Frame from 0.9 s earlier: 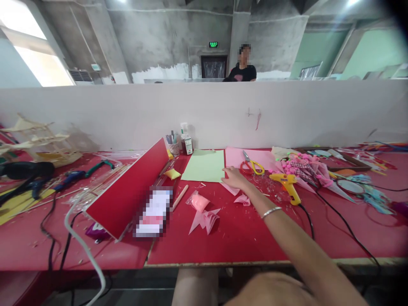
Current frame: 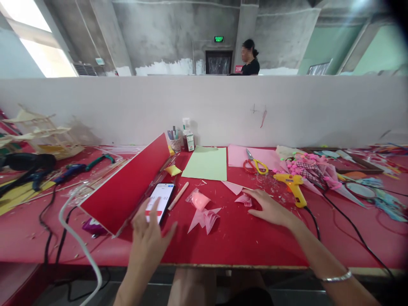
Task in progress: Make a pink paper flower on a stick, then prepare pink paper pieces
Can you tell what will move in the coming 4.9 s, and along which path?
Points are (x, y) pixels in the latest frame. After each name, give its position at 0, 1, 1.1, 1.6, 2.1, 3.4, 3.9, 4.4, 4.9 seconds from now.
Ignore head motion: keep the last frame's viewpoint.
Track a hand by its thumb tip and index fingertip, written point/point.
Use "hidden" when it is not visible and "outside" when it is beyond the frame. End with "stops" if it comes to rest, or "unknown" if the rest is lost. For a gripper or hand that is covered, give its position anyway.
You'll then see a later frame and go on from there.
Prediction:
curled pink paper petal piece: (244, 201) (233, 196) (233, 196) (228, 190) (226, 190) (224, 202) (229, 194) stops
left hand: (175, 218)/(162, 197) (218, 188)/(221, 189) (220, 189)/(222, 191) (225, 190)/(228, 180) (224, 195)/(228, 181) (200, 194)/(208, 188) (232, 202)/(229, 193) (231, 196)/(234, 193) (229, 197)/(234, 186)
right hand: (251, 209)/(243, 192) (238, 201)/(234, 195) (238, 200)/(233, 193) (236, 198)/(228, 188) (233, 200)/(228, 182) (231, 207)/(223, 193) (236, 195)/(231, 194) (234, 196)/(228, 190) (233, 197)/(227, 193)

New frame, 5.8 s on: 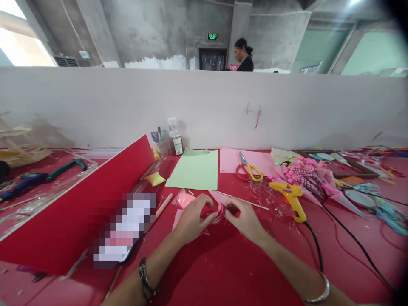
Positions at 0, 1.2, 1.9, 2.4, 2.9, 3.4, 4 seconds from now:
left hand: (217, 214)/(215, 209) (218, 213)/(213, 219) (222, 222)/(219, 228) (212, 218)/(219, 223) (132, 209)/(143, 205) (218, 215)/(218, 199) (219, 215)/(222, 213)
right hand: (227, 211)/(225, 213) (223, 212)/(218, 193) (225, 208)/(218, 199) (229, 203)/(229, 203) (229, 202)/(231, 203) (227, 208)/(227, 207) (226, 209)/(226, 209)

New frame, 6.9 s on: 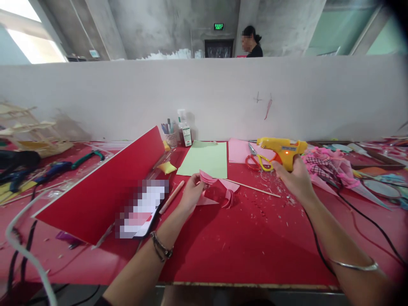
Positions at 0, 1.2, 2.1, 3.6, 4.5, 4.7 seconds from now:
yellow hot glue gun: (285, 150) (258, 177) stops
curled pink paper petal piece: (208, 178) (225, 187) (226, 189) (223, 187) (220, 185) (219, 184)
left hand: (208, 179)/(207, 179) (218, 188)/(218, 201) (218, 189)/(217, 201) (216, 187)/(215, 198) (213, 185)/(212, 196) (212, 185)/(212, 196)
right hand: (276, 161)/(279, 157) (252, 187)/(258, 190) (256, 189)/(259, 192) stops

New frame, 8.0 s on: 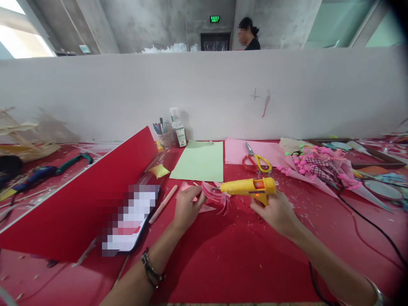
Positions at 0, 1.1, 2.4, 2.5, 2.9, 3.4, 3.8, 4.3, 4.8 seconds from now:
yellow hot glue gun: (254, 188) (253, 184) hidden hidden (339, 204) stops
curled pink paper petal piece: (224, 207) (224, 207) (224, 207) (224, 207) (224, 207) (224, 203) (231, 210) (228, 216) (227, 217)
curled pink paper petal piece: (212, 193) (210, 194) (190, 201) (192, 202) (204, 202) (209, 198) (215, 207) (220, 213) (220, 213)
left hand: (203, 191)/(201, 204) (201, 191)/(200, 202) (180, 198)/(180, 207) (184, 202)/(182, 214) (196, 196)/(198, 203) (204, 190)/(203, 197) (211, 200)/(213, 202) (218, 205)/(218, 208) (218, 206)/(217, 207)

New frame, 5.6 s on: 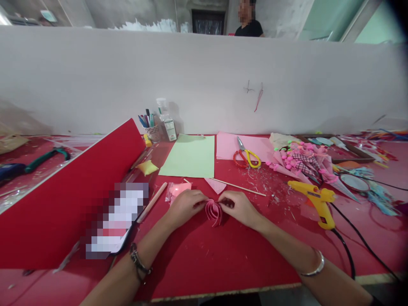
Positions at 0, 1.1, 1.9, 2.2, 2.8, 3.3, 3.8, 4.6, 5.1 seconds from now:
left hand: (206, 204)/(208, 203) (205, 204)/(208, 205) (205, 203)/(206, 206) (206, 203)/(205, 205) (206, 205)/(201, 208) (206, 205)/(200, 209) (205, 204)/(200, 209) (204, 207)/(198, 213) (203, 206)/(198, 212)
right hand: (221, 205)/(220, 207) (226, 201)/(226, 201) (223, 212)/(222, 209) (221, 213)/(221, 209) (220, 213)/(220, 208) (221, 213)/(223, 211) (221, 212)/(225, 214) (220, 214)/(227, 217) (224, 215)/(225, 218)

